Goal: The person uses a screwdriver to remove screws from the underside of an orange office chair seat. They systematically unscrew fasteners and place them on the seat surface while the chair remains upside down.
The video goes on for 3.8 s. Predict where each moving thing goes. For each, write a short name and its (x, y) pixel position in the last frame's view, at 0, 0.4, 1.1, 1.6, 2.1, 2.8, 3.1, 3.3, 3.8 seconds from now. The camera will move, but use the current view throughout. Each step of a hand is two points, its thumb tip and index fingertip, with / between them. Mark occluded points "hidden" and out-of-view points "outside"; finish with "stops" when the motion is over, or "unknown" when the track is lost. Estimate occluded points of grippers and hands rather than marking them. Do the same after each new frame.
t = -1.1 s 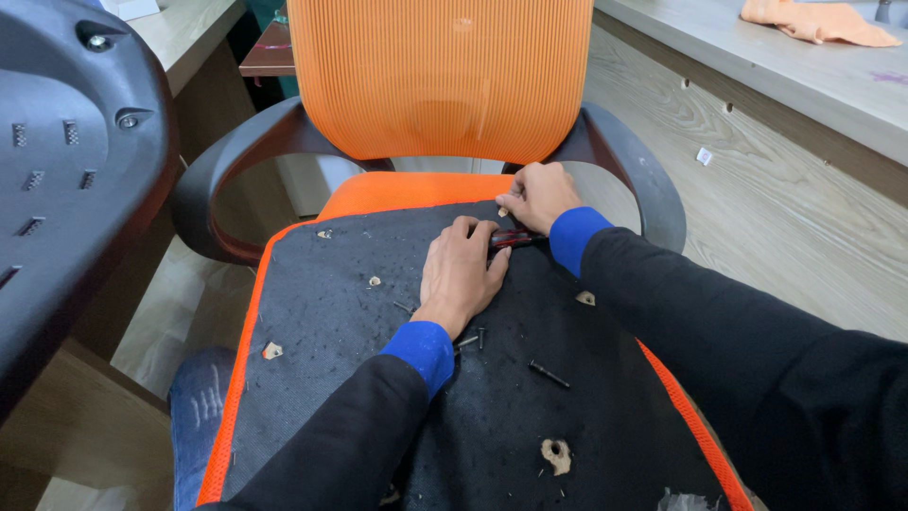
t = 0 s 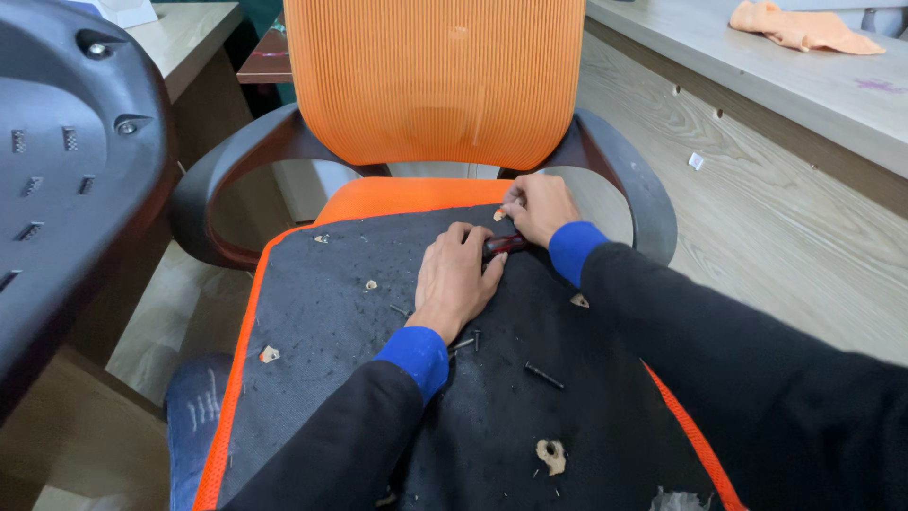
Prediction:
red and black screwdriver: (514, 244) (497, 237) (488, 243) (559, 274) (564, 221) (433, 210) (416, 211) (399, 205) (374, 168)
left hand: (503, 257)/(488, 235) (475, 245)/(464, 233) (462, 259)/(447, 264) (510, 325)/(478, 279) (435, 330)/(419, 302) (399, 329)/(391, 321) (395, 318)/(381, 299) (386, 308)/(371, 287) (349, 257)/(330, 232)
right hand: (508, 204)/(509, 199) (487, 242)/(484, 233) (482, 291)/(505, 239) (528, 257)/(530, 232) (577, 192)/(549, 203) (459, 167)/(426, 169) (416, 169)/(414, 161) (388, 176)/(397, 155) (373, 137)/(379, 90)

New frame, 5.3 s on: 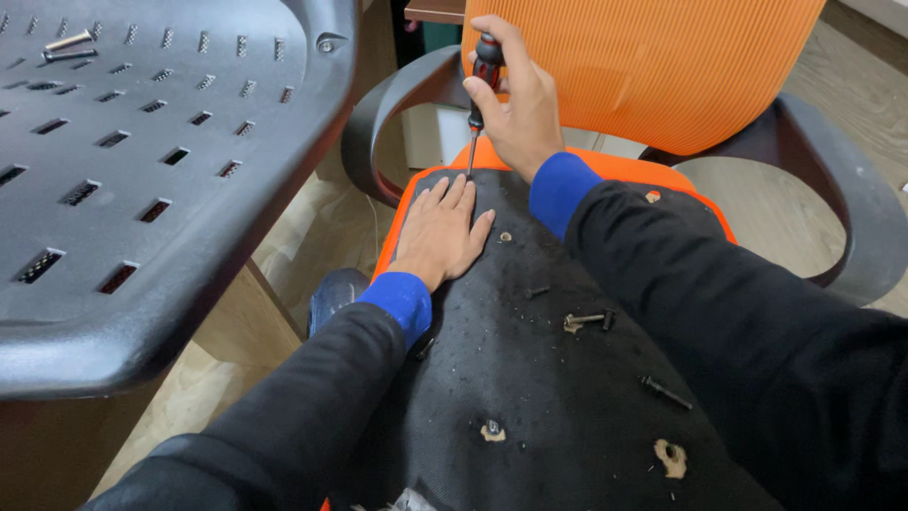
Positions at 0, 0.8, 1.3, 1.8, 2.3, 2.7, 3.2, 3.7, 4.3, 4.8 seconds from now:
red and black screwdriver: (480, 105) (494, 112) (473, 106) (469, 100) (442, 106) (468, 106) (471, 111) stops
left hand: (490, 215)/(468, 182) (485, 218)/(468, 183) (483, 216)/(465, 183) (484, 217)/(466, 185) (483, 217)/(464, 185) (484, 217)/(466, 186) (485, 217)/(466, 186) (487, 218)/(467, 185) (489, 217)/(468, 185) (478, 212)/(447, 183)
right hand: (472, 80)/(480, 25) (476, 91)/(501, 35) (469, 55)/(469, 38) (466, 33)/(458, 41) (423, 25)/(417, 53) (480, 19)/(461, 71) (481, 19)/(471, 69) (503, 20)/(460, 62) (500, 36)/(470, 75) (513, 38)/(469, 79)

